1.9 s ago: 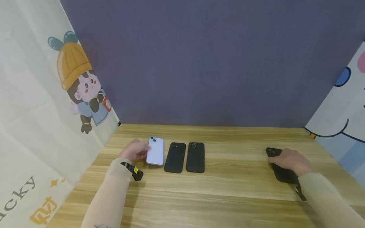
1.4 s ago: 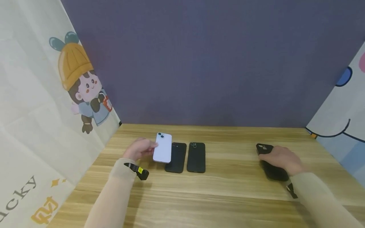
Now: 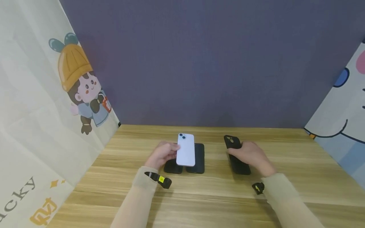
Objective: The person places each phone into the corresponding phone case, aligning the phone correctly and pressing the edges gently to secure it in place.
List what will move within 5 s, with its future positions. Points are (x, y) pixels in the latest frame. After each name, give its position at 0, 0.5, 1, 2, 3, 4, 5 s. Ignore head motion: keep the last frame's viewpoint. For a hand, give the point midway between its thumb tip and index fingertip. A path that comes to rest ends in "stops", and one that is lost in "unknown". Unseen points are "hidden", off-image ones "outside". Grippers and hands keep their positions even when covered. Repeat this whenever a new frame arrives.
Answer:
pale lavender smartphone: (186, 149) (191, 150) (195, 152) (200, 154) (202, 156) (203, 157) (201, 158)
black phone case: (237, 155) (228, 155) (225, 155) (221, 156) (216, 156) (214, 156) (211, 156)
left hand: (182, 149) (187, 149) (192, 151) (197, 152) (201, 153) (205, 155) (204, 154)
right hand: (236, 152) (226, 152) (225, 150) (220, 151) (215, 152) (216, 149) (217, 147)

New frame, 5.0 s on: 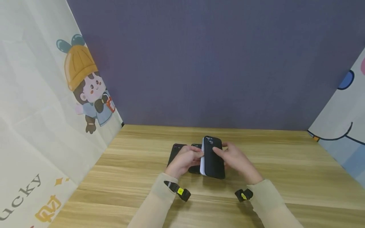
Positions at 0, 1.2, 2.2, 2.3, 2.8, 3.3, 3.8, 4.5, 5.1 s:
pale lavender smartphone: (203, 159) (212, 156) (213, 160) (213, 160) (214, 161) (215, 163) (217, 169) (221, 160) (220, 156)
black phone case: (214, 157) (214, 155) (213, 160) (213, 160) (214, 161) (215, 163) (217, 169) (221, 160) (220, 156)
left hand: (207, 155) (209, 150) (211, 154) (211, 155) (212, 155) (214, 157) (216, 161) (215, 159) (209, 157)
right hand: (219, 148) (223, 149) (225, 144) (225, 145) (226, 145) (224, 146) (220, 148) (229, 140) (233, 138)

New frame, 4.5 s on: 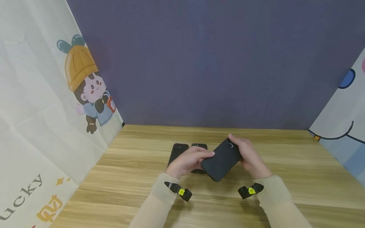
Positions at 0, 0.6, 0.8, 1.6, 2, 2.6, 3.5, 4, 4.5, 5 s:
pale lavender smartphone: (221, 160) (221, 155) (216, 150) (214, 147) (215, 147) (216, 147) (216, 148) (215, 148) (213, 148) (209, 145)
black phone case: (221, 160) (221, 155) (216, 150) (214, 147) (215, 147) (216, 147) (216, 148) (215, 148) (213, 148) (209, 145)
left hand: (216, 159) (209, 156) (204, 147) (200, 141) (200, 141) (202, 141) (202, 141) (201, 142) (199, 141) (195, 138)

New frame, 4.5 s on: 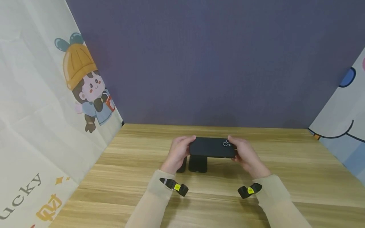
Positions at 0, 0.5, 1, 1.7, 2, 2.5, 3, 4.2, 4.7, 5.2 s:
pale lavender smartphone: (212, 148) (208, 144) (212, 140) (214, 137) (213, 137) (212, 137) (209, 135) (212, 139) (212, 146) (209, 154)
black phone case: (212, 148) (208, 144) (212, 140) (214, 137) (213, 137) (212, 137) (209, 135) (212, 139) (212, 146) (209, 154)
left hand: (198, 140) (195, 137) (196, 135) (198, 141) (197, 141) (195, 142) (194, 141) (199, 142) (198, 143) (208, 151)
right hand: (229, 140) (224, 144) (228, 139) (230, 135) (229, 136) (229, 139) (227, 143) (228, 140) (228, 141) (222, 148)

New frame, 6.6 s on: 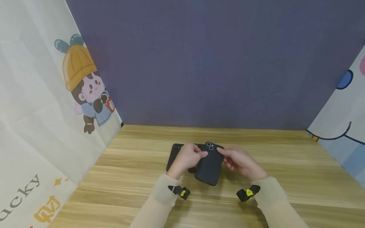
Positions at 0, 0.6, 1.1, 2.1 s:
pale lavender smartphone: (209, 164) (213, 157) (217, 161) (219, 164)
black phone case: (209, 164) (213, 157) (217, 161) (219, 164)
left hand: (208, 156) (208, 153) (212, 160) (215, 162)
right hand: (223, 155) (222, 161) (225, 165) (228, 167)

